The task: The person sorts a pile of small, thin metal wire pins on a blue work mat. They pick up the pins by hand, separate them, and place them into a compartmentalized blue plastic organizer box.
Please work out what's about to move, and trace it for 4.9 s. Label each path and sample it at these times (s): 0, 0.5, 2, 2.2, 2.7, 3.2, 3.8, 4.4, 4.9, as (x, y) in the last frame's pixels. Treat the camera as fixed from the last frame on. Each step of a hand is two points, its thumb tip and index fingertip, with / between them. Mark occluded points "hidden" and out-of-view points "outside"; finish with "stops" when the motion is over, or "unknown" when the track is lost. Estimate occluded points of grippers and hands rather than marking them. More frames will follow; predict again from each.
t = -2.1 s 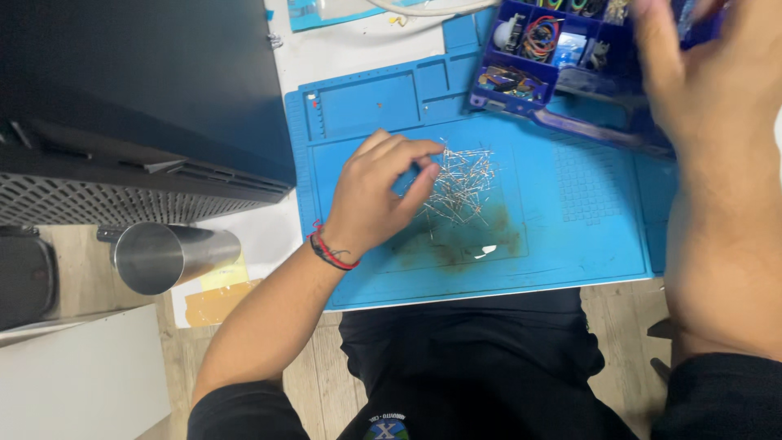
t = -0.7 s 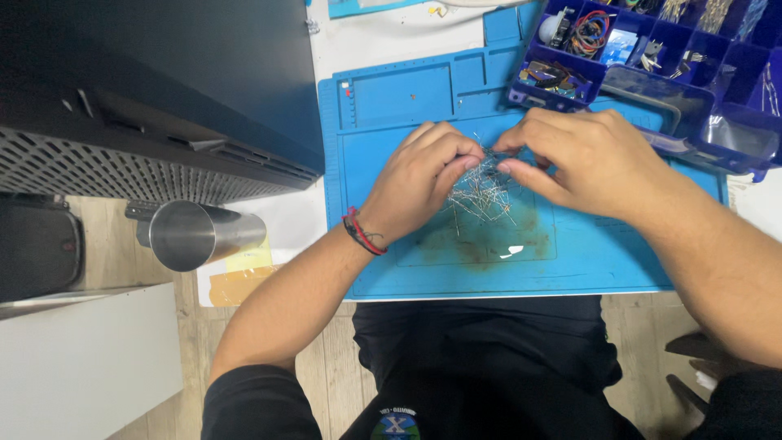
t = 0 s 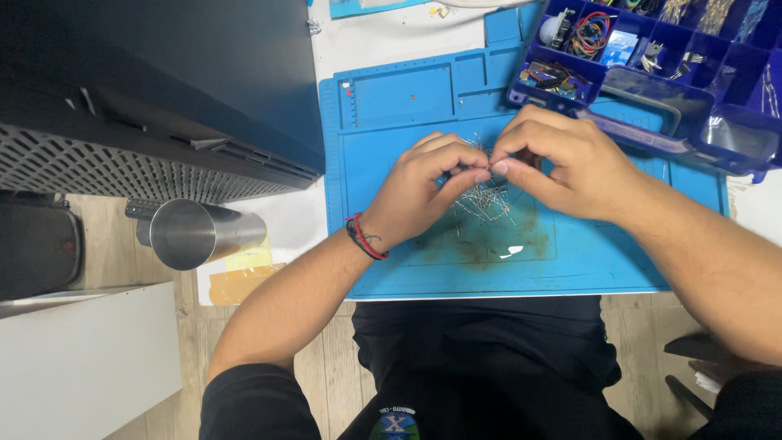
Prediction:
pile of thin metal wire pins: (481, 192) (481, 192) (481, 192) (481, 192) (481, 192) (481, 192) (481, 192) (471, 191) (464, 195)
left hand: (486, 175)/(490, 169) (486, 176)/(489, 169) (457, 145)/(458, 137) (452, 140)/(453, 132) (459, 145)/(459, 140) (464, 147)/(462, 143) (447, 165)/(466, 136) (401, 154)/(421, 140) (431, 222)/(445, 161)
right hand: (497, 162)/(493, 163) (496, 163)/(492, 160) (547, 105)/(577, 111) outside/(726, 31) outside/(766, 35) outside (532, 143)/(542, 125) (472, 234)/(454, 144) (483, 219)/(454, 169)

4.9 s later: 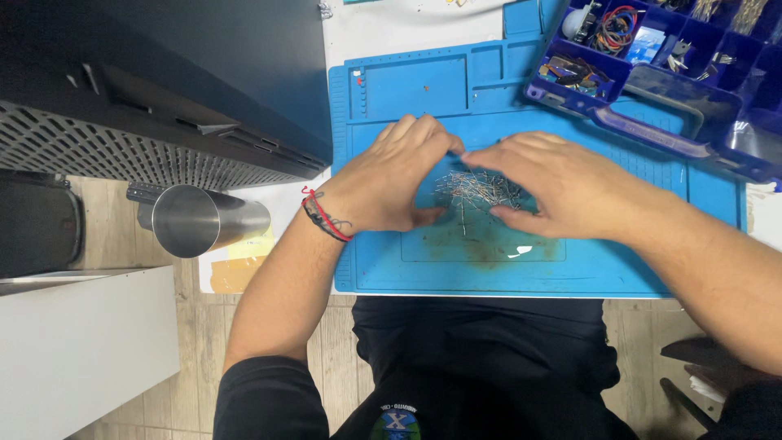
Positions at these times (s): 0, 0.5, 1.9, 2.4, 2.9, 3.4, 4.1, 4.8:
pile of thin metal wire pins: (479, 189) (484, 189) (508, 185) stops
left hand: (441, 215)/(459, 153) (468, 198)/(464, 173) (495, 176)/(496, 172) (491, 167)/(493, 167) (494, 167)/(499, 145) (500, 173)/(505, 162) (496, 170)/(500, 160) (469, 168)/(475, 158)
right hand: (496, 215)/(469, 162) (493, 217)/(493, 172) (505, 173)/(505, 165) (503, 163)/(516, 162) (658, 76)/(690, 98) outside outside (518, 168)/(513, 162)

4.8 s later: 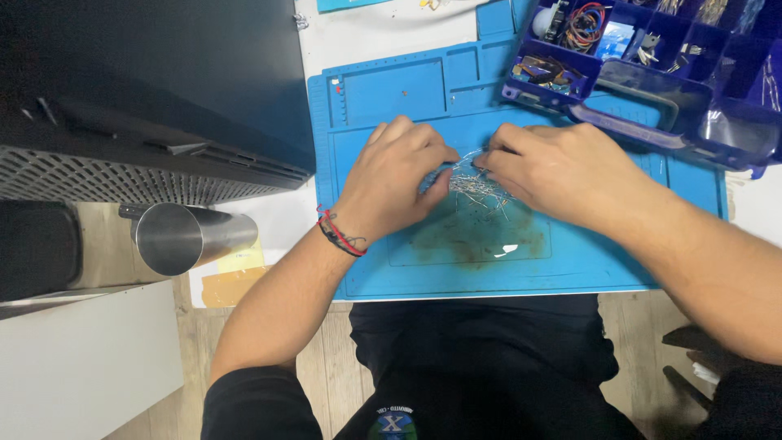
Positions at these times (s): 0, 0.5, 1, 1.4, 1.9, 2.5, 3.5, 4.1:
left hand: (448, 173)/(453, 162) (465, 181)/(465, 171) (466, 175)/(467, 173) (462, 173)/(464, 173) (476, 183)/(468, 153) (471, 174)/(468, 170) (475, 186)/(472, 181) (477, 180)/(474, 171)

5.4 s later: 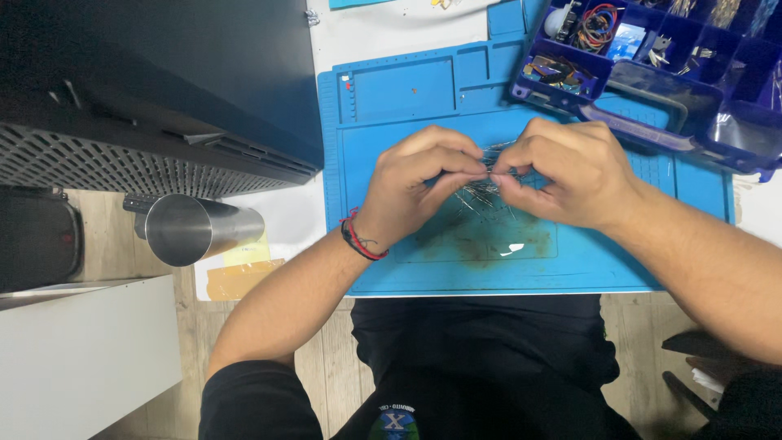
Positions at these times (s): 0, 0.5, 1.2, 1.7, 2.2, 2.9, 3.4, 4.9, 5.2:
thin metal wire pin: (490, 174) (490, 174) (490, 163) (489, 165) (490, 167) (489, 165) (490, 152) hidden hidden
left hand: (481, 170)/(485, 170) (485, 174)/(485, 168) (480, 170)/(482, 164) (480, 164)/(484, 166) (484, 177)/(486, 165) (481, 168)/(481, 166) (479, 162)/(475, 158) (433, 157)/(451, 153) (447, 190)/(458, 172)
right hand: (494, 166)/(500, 172) (495, 164)/(498, 172) (495, 155)/(502, 161) (492, 157)/(496, 160) (492, 165)/(500, 158) (502, 155)/(499, 156) (507, 145)/(514, 140) (535, 144)/(540, 129) (502, 175)/(493, 155)

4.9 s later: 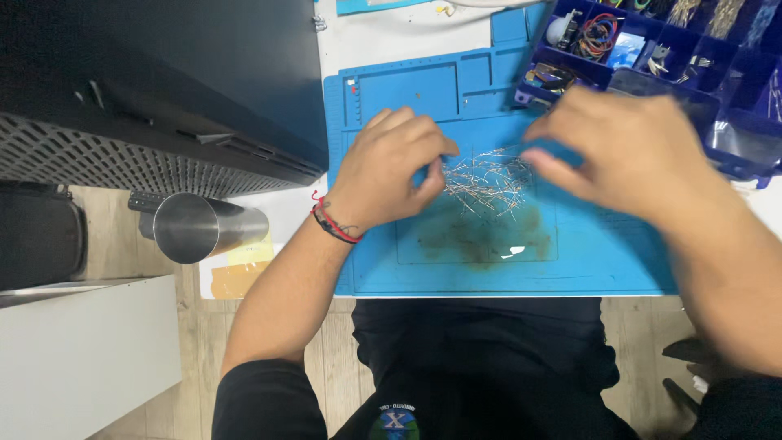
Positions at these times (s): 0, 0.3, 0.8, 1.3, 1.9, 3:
left hand: (435, 160)/(453, 156) (449, 193)/(459, 175) (459, 190)/(458, 180) (476, 170)/(476, 166) (490, 186)/(480, 152) (478, 172)/(485, 169)
right hand: (535, 148)/(541, 134) (503, 178)/(494, 159) (498, 163)/(515, 166) (491, 164)/(496, 160) (501, 150)/(504, 159) (495, 161)/(500, 170)

